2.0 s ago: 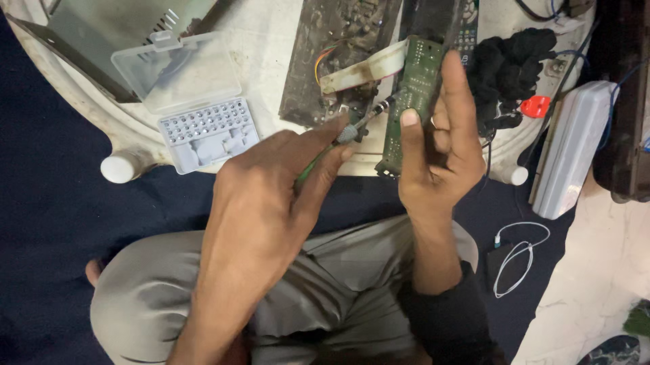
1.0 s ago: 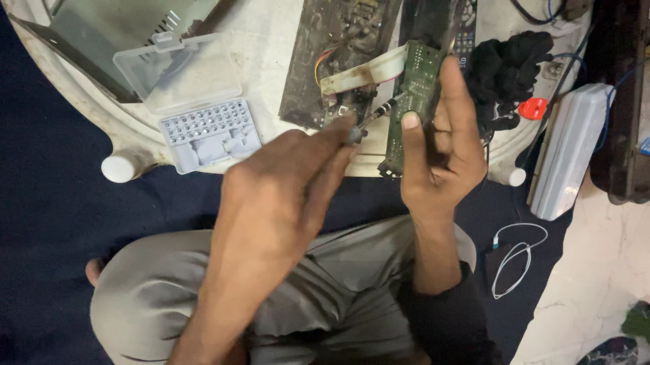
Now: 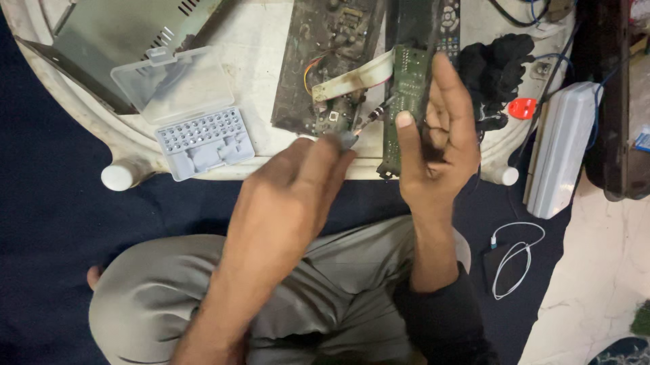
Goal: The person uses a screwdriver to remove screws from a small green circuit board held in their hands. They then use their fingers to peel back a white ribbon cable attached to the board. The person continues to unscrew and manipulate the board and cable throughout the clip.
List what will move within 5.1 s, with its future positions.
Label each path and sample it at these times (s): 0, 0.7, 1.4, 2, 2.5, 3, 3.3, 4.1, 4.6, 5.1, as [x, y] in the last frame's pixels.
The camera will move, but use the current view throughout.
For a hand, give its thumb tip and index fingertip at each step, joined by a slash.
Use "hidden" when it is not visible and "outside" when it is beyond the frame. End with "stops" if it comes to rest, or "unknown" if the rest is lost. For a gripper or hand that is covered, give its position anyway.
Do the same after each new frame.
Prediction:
green-handled screwdriver: [347, 139] [348, 135] [338, 136] [336, 144] [334, 144] [335, 143] [332, 142] [351, 131] [332, 134] [284, 117]
left hand: [347, 162]/[334, 149] [337, 146]/[340, 167] [341, 154]/[331, 131] [344, 155]/[333, 129] [340, 154]/[333, 134] [338, 154]/[328, 135] [336, 152]/[328, 132] [319, 170]/[336, 118] [340, 141]/[328, 116] [291, 121]/[280, 105]
right hand: [402, 114]/[442, 70] [404, 112]/[443, 70] [393, 115]/[424, 73] [400, 111]/[443, 59] [400, 113]/[444, 65] [400, 113]/[443, 68] [401, 113]/[443, 70] [398, 113]/[434, 72] [399, 111]/[440, 60] [419, 97]/[431, 58]

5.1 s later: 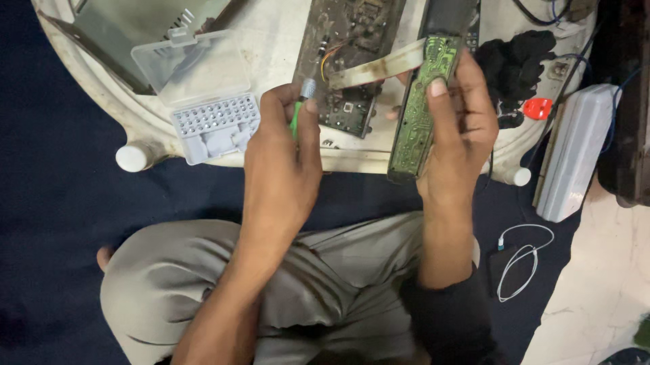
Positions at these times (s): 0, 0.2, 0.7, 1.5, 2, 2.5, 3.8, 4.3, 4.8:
green-handled screwdriver: [305, 95] [302, 104] [293, 86] [293, 66] stops
black plastic panel with small green circuit board: [431, 79] [423, 82] [414, 92] [392, 93] [393, 95] [392, 95] [399, 97] [389, 98] [393, 92]
left hand: [310, 101]/[299, 87] [308, 122]/[292, 97] [294, 130]/[289, 112] [376, 97]/[364, 76] [381, 104]/[361, 73] [380, 99]/[363, 84] [386, 99]/[366, 79] [382, 100]/[356, 85] [387, 98]/[356, 82]
right hand: [435, 85]/[448, 47] [433, 83]/[433, 53] [430, 86]/[420, 65] [399, 110]/[410, 82] [399, 112]/[409, 86] [397, 115]/[416, 89] [402, 117]/[424, 90] [386, 117]/[412, 92] [397, 110]/[407, 83]

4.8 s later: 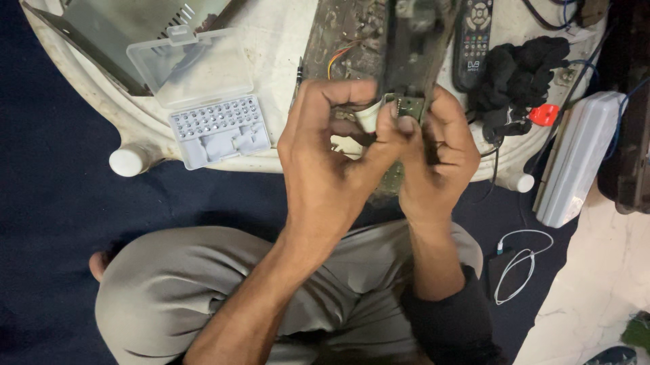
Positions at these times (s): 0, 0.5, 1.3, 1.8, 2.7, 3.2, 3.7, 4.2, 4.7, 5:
black plastic panel with small green circuit board: [405, 105] [403, 104] [422, 104] [417, 102] [410, 99] [417, 105] [412, 109] [408, 107] stops
left hand: [400, 116]/[367, 96] [395, 106]/[364, 92] [329, 151]/[332, 146] [341, 154]/[347, 143] [397, 127]/[394, 103] [398, 125]/[374, 90] [401, 118]/[377, 87] [393, 114]/[380, 83] [392, 122]/[398, 100] [397, 118]/[395, 97]
right hand: [406, 122]/[419, 93] [402, 118]/[408, 89] [427, 103]/[433, 68] [419, 108]/[424, 73] [411, 109]/[427, 83] [409, 122]/[432, 94] [402, 123]/[429, 94] [396, 124]/[423, 97] [398, 123]/[418, 96] [395, 126]/[417, 96]

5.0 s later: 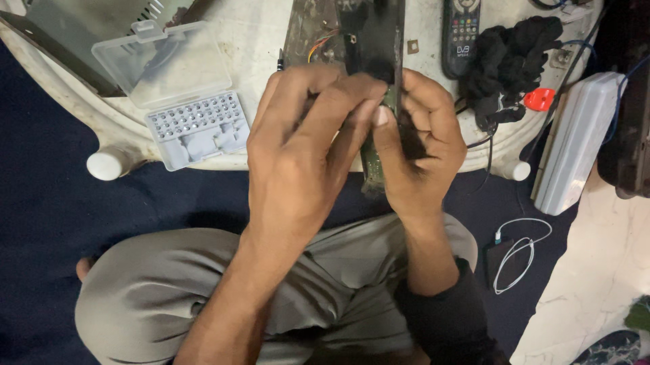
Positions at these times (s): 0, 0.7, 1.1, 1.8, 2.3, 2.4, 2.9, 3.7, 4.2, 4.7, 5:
black plastic panel with small green circuit board: [387, 96] [384, 92] [381, 96] [380, 95] [399, 97] [403, 94] [409, 94] [410, 94] [397, 97] [391, 101] [391, 102]
left hand: [376, 106]/[372, 82] [375, 104]/[372, 73] [371, 101]/[370, 81] [362, 93]/[341, 83] [322, 85]/[318, 90] [330, 91]/[324, 93] [368, 113]/[362, 107] [381, 116]/[383, 107] [382, 110]/[382, 98] [378, 107]/[377, 97] [385, 107]/[381, 93]
right hand: [380, 114]/[403, 82] [380, 111]/[397, 80] [373, 117]/[395, 79] [372, 115]/[393, 81] [401, 107]/[401, 78] [404, 105]/[402, 80] [409, 101]/[419, 73] [429, 100]/[418, 75] [388, 118]/[407, 79] [381, 122]/[404, 84] [381, 123]/[407, 83]

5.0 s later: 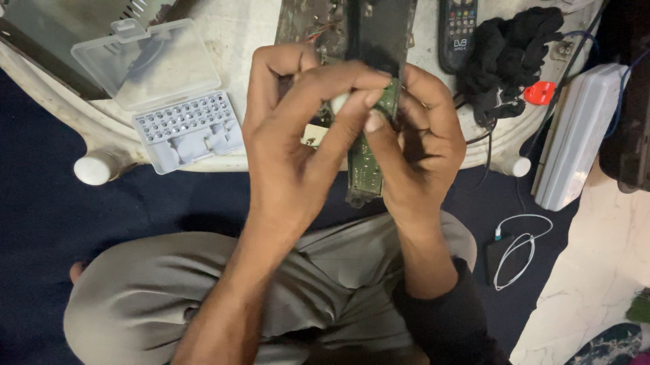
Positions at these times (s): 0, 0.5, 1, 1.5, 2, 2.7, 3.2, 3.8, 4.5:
black plastic panel with small green circuit board: [384, 98] [395, 88] [396, 89] [392, 89] [389, 84] [386, 84] stops
left hand: [376, 104]/[372, 89] [384, 110]/[366, 94] [382, 112]/[369, 96] [383, 108]/[374, 83] [379, 99]/[366, 79] [375, 97]/[361, 82] [375, 96]/[360, 79] stops
right hand: [374, 120]/[401, 78] [378, 119]/[413, 87] [387, 121]/[416, 86] [386, 118]/[413, 78] [385, 114]/[407, 70] [381, 113]/[407, 72] [377, 112]/[403, 69] [375, 110]/[401, 69] [371, 112]/[401, 66]

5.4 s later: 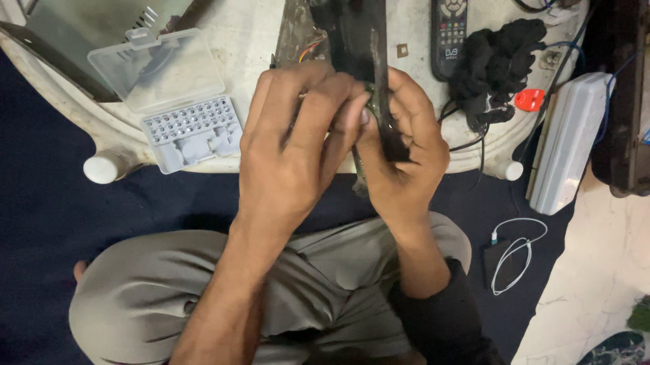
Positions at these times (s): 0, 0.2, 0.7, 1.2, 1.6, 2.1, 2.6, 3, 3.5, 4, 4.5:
green-handled screwdriver: [272, 62] [272, 62] [272, 62] [272, 62] [267, 121] [319, 124] [334, 110] [339, 104] [343, 123] [337, 130] [336, 131]
black plastic panel with small green circuit board: [375, 91] [374, 91] [383, 91] [382, 90] [381, 90] [385, 79] [391, 80] [401, 78] stops
left hand: [364, 101]/[350, 82] [362, 100]/[351, 83] [329, 97]/[315, 79] [295, 141]/[252, 118] [271, 130]/[240, 122] [269, 112]/[249, 111] [276, 114]/[257, 116] [286, 124]/[304, 100] [326, 136]/[326, 124] [320, 143]/[311, 126] [324, 148]/[313, 123]
right hand: [364, 115]/[390, 76] [364, 117]/[389, 78] [378, 105]/[405, 64] [378, 101]/[402, 62] [377, 101]/[399, 63] [380, 94]/[407, 54] [383, 95]/[413, 54] [392, 92]/[421, 55] [392, 91]/[425, 57] stops

